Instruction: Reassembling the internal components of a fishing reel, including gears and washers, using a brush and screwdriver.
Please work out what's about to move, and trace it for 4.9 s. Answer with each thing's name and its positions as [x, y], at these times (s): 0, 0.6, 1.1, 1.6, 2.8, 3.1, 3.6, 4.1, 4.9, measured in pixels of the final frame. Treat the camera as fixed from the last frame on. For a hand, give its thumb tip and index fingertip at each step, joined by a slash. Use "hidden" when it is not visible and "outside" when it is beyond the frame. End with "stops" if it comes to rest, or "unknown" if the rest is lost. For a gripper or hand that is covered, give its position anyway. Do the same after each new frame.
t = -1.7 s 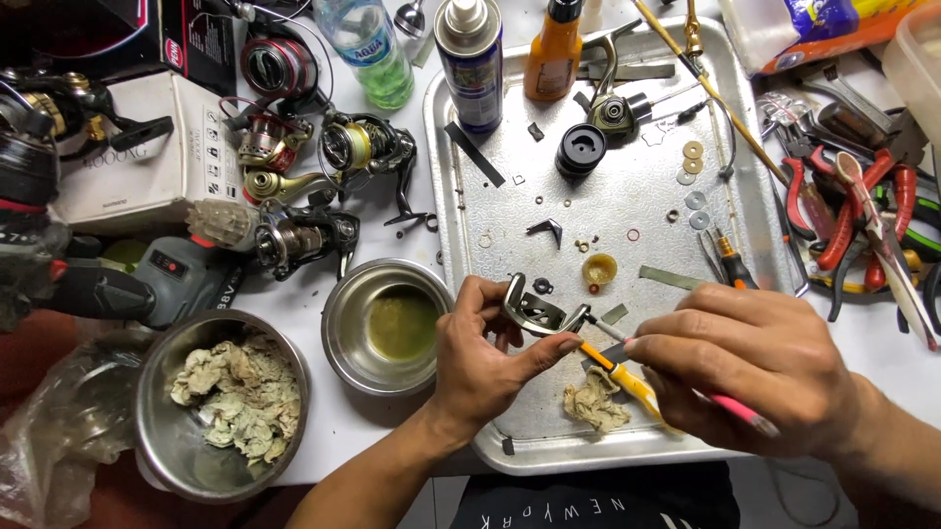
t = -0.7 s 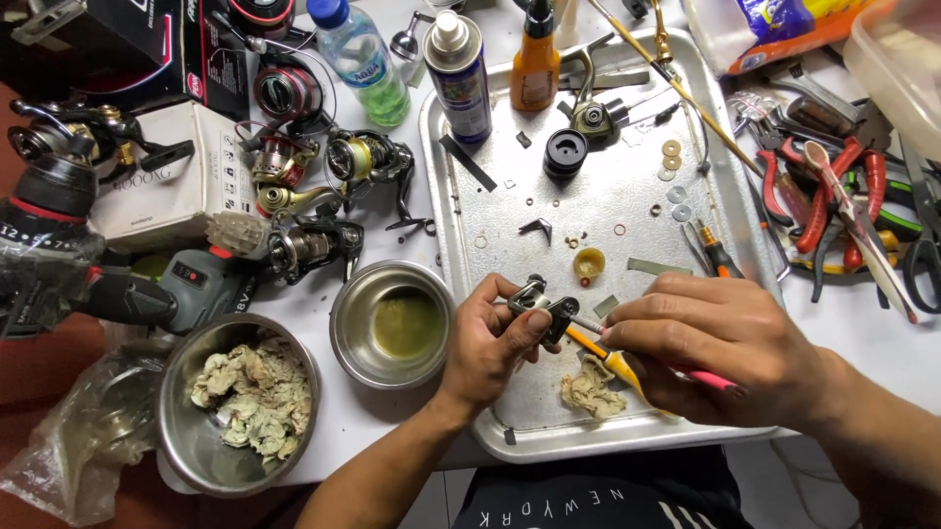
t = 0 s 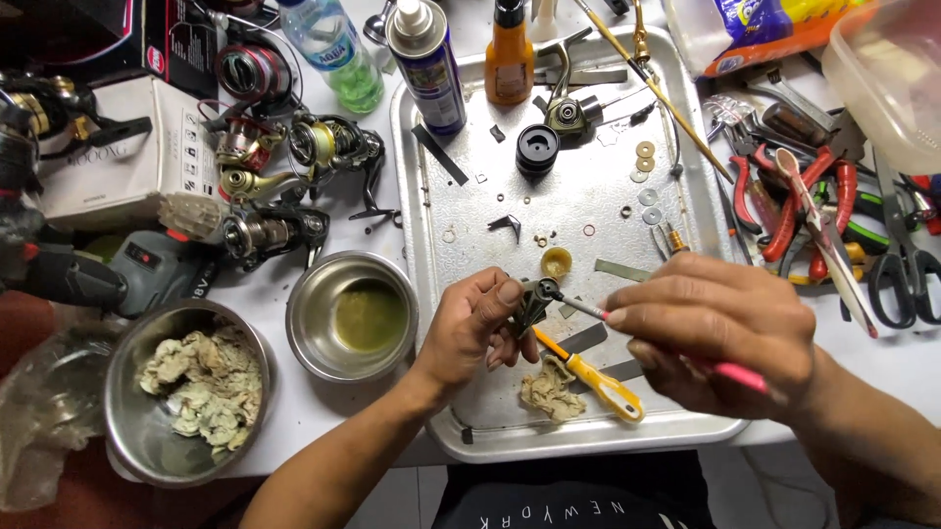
dark metal reel rotor: [531, 304] [540, 303] [557, 300] [543, 312] [540, 314] [534, 313] [498, 282] [504, 284] [526, 298]
pink-handled brush: [669, 345] [681, 327] [701, 230] [644, 316] [657, 321] [660, 271] [581, 246] [595, 239] [643, 318]
left hand: [519, 285]/[519, 314] [525, 280]/[534, 320] [547, 290]/[530, 316] [568, 327]/[504, 322] [544, 311]/[510, 321] [532, 307]/[516, 317] [478, 264]/[498, 292] [489, 267]/[502, 297] [519, 289]/[511, 310]
right hand: [631, 341]/[616, 315] [641, 322]/[623, 301] [675, 233]/[646, 240] [607, 321]/[612, 317] [611, 331]/[620, 322] [622, 277]/[620, 276] [562, 247]/[562, 252] [576, 242]/[573, 247] [601, 315]/[595, 296]

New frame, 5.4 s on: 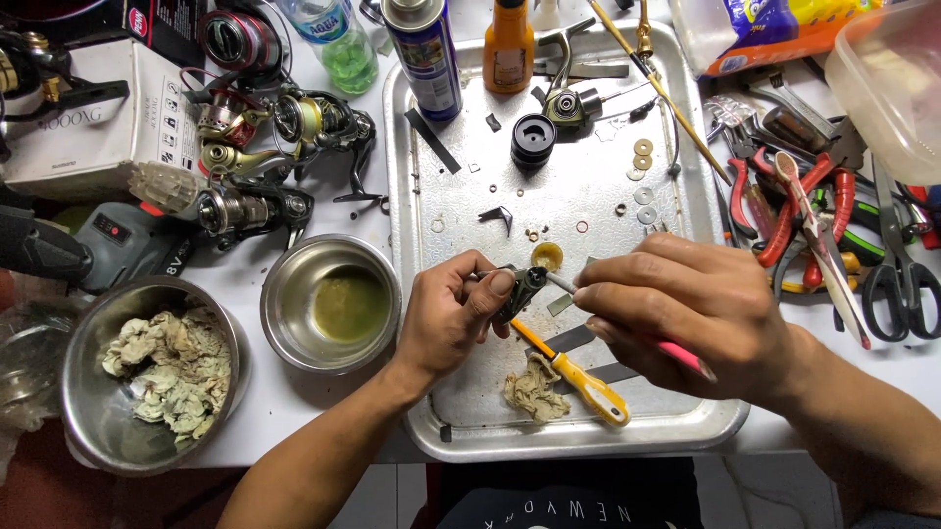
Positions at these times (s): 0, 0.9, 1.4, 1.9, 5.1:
dark metal reel rotor: [516, 289] [482, 315] [480, 306] stops
pink-handled brush: [635, 328] [619, 247] [591, 283] [592, 285] [595, 272]
left hand: [510, 279]/[497, 304] [517, 343]/[457, 285] [507, 327]/[447, 284] [519, 339]/[456, 283] unknown
right hand: [596, 327]/[582, 296] [626, 269]/[603, 249] [601, 302]/[595, 281] [593, 307]/[588, 277] [579, 295]/[563, 241]

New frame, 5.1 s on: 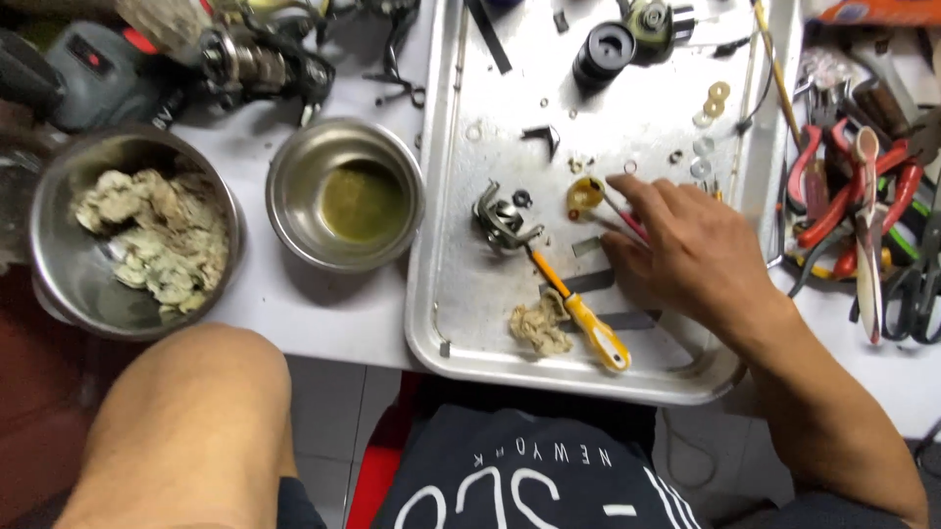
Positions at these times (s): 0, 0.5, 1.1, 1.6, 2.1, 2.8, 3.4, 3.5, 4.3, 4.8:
dark metal reel rotor: [501, 223] [501, 223] [501, 223] [501, 223] [501, 223] [512, 231] [522, 217] [526, 209] [559, 207] [571, 217]
pink-handled brush: [629, 220] [636, 236] [645, 232] [642, 232] [655, 241] stops
right hand: [609, 241]/[610, 180] [607, 248]/[615, 184] [612, 241]/[615, 180] [621, 216]/[635, 175] [585, 132]/[586, 109] [518, 63]/[543, 65] [529, 68]/[539, 60] [543, 75]/[553, 50] [586, 211]/[589, 191] [587, 204]/[586, 195]

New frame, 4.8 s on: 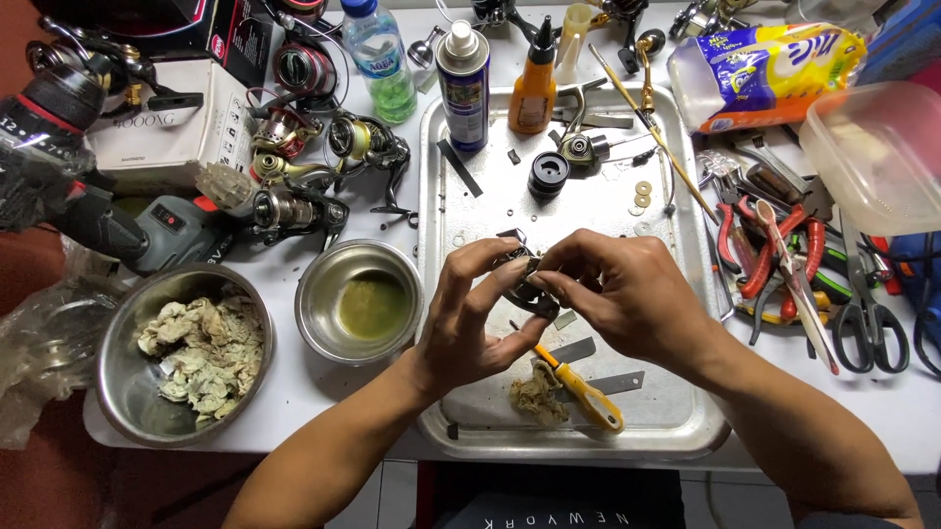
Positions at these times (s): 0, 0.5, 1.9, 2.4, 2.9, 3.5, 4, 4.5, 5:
dark metal reel rotor: [529, 284] [530, 286] [524, 283] [528, 280] [521, 264] [505, 258] [516, 267] [507, 249] [522, 258]
pink-handled brush: [596, 294] [596, 294] [596, 294] [596, 294] [596, 294] [596, 294] [597, 270] [627, 236] [579, 242]
left hand: [548, 305]/[527, 259] [550, 320]/[520, 253] [548, 329]/[508, 237] [547, 322]/[510, 237] [517, 306]/[566, 270] [520, 307]/[492, 215] [526, 317]/[496, 226] [508, 287]/[476, 215] [527, 303]/[491, 223]
right hand: [543, 274]/[541, 268] [555, 280]/[558, 277] [548, 284]/[536, 275] [549, 285]/[539, 276] [544, 260]/[512, 268] [599, 271]/[599, 261] [605, 287]/[615, 284] [613, 246]/[593, 243] [565, 259]/[564, 262]

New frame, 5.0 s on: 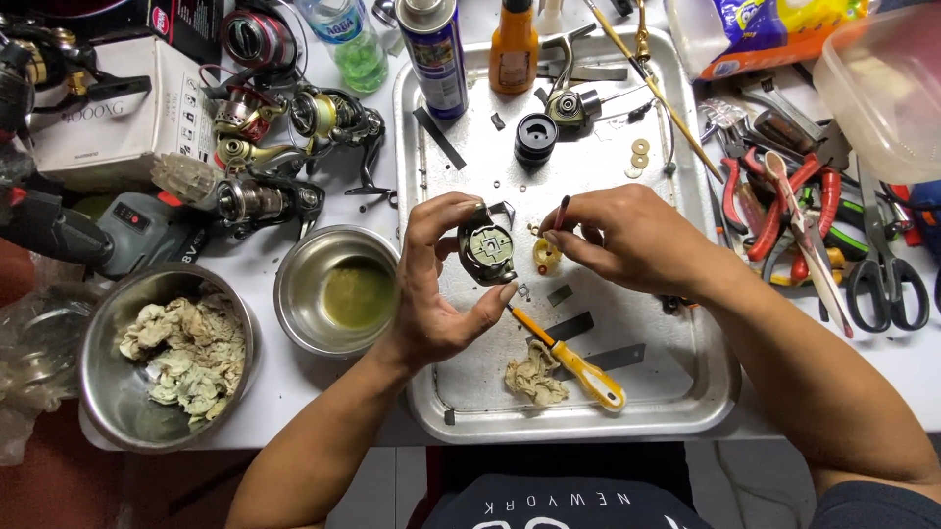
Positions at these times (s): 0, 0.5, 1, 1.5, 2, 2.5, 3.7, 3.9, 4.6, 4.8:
dark metal reel rotor: [488, 248] [491, 248] [507, 265] [508, 267] [509, 268] [510, 272] [513, 272] [513, 274] [519, 280] [521, 283]
pink-handled brush: [559, 220] [560, 219] [600, 245] [586, 243] [578, 264] [578, 268] [589, 243] [584, 262] [609, 276] [609, 270]
left hand: [510, 287]/[465, 203] [514, 289]/[469, 204] [521, 307]/[487, 220] [522, 311]/[485, 224] [524, 312]/[488, 226] [530, 314]/[492, 231] [534, 316]/[497, 237] [529, 319]/[492, 233] [527, 325]/[498, 235] [526, 329]/[500, 238]
right hand: [552, 235]/[552, 237] [553, 232]/[550, 236] [579, 255]/[558, 238] [574, 252]/[554, 241] [563, 268]/[547, 251] [559, 272]/[554, 257] [572, 252]/[563, 241] [564, 266]/[551, 258] [584, 273]/[556, 270] [585, 269]/[555, 269]

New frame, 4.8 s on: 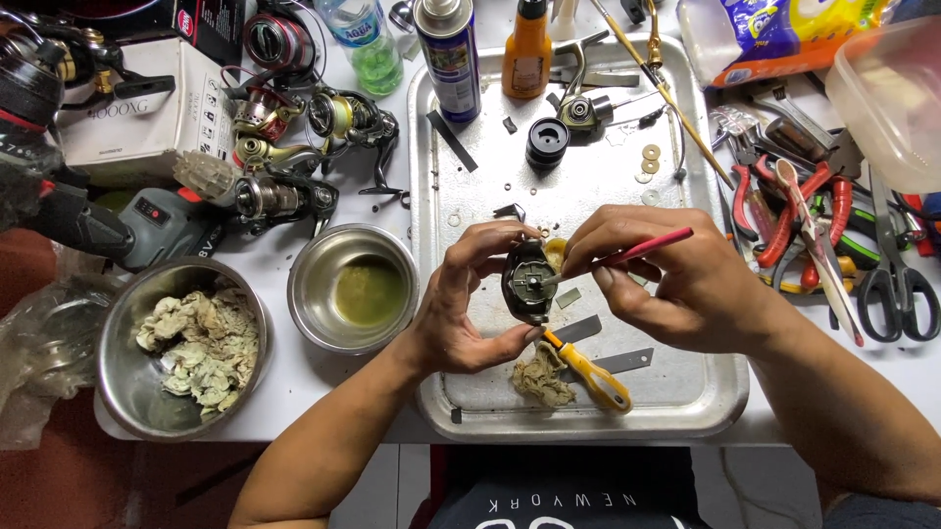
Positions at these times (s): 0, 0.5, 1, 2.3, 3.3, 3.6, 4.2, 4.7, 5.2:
dark metal reel rotor: [531, 282] [532, 287] [529, 288] [531, 285] [478, 241] [483, 246] [491, 251] stops
pink-handled brush: [623, 256] [625, 251] [617, 272] [641, 256] [601, 265] [599, 271] [600, 272] [599, 277] [597, 286]
left hand: [535, 328]/[511, 237] [536, 335]/[514, 240] [540, 330]/[515, 241] [534, 332]/[508, 237] [508, 286]/[435, 200] [513, 290]/[442, 203] [519, 293]/[454, 206] [521, 296]/[460, 208] [523, 296]/[465, 210]
right hand: [594, 269]/[565, 268] [596, 266]/[566, 267] [590, 277]/[569, 281] [608, 262]/[580, 264] [604, 283]/[600, 253] [598, 282]/[601, 266] [599, 286]/[601, 263] [596, 294]/[595, 270] [575, 290]/[571, 275]

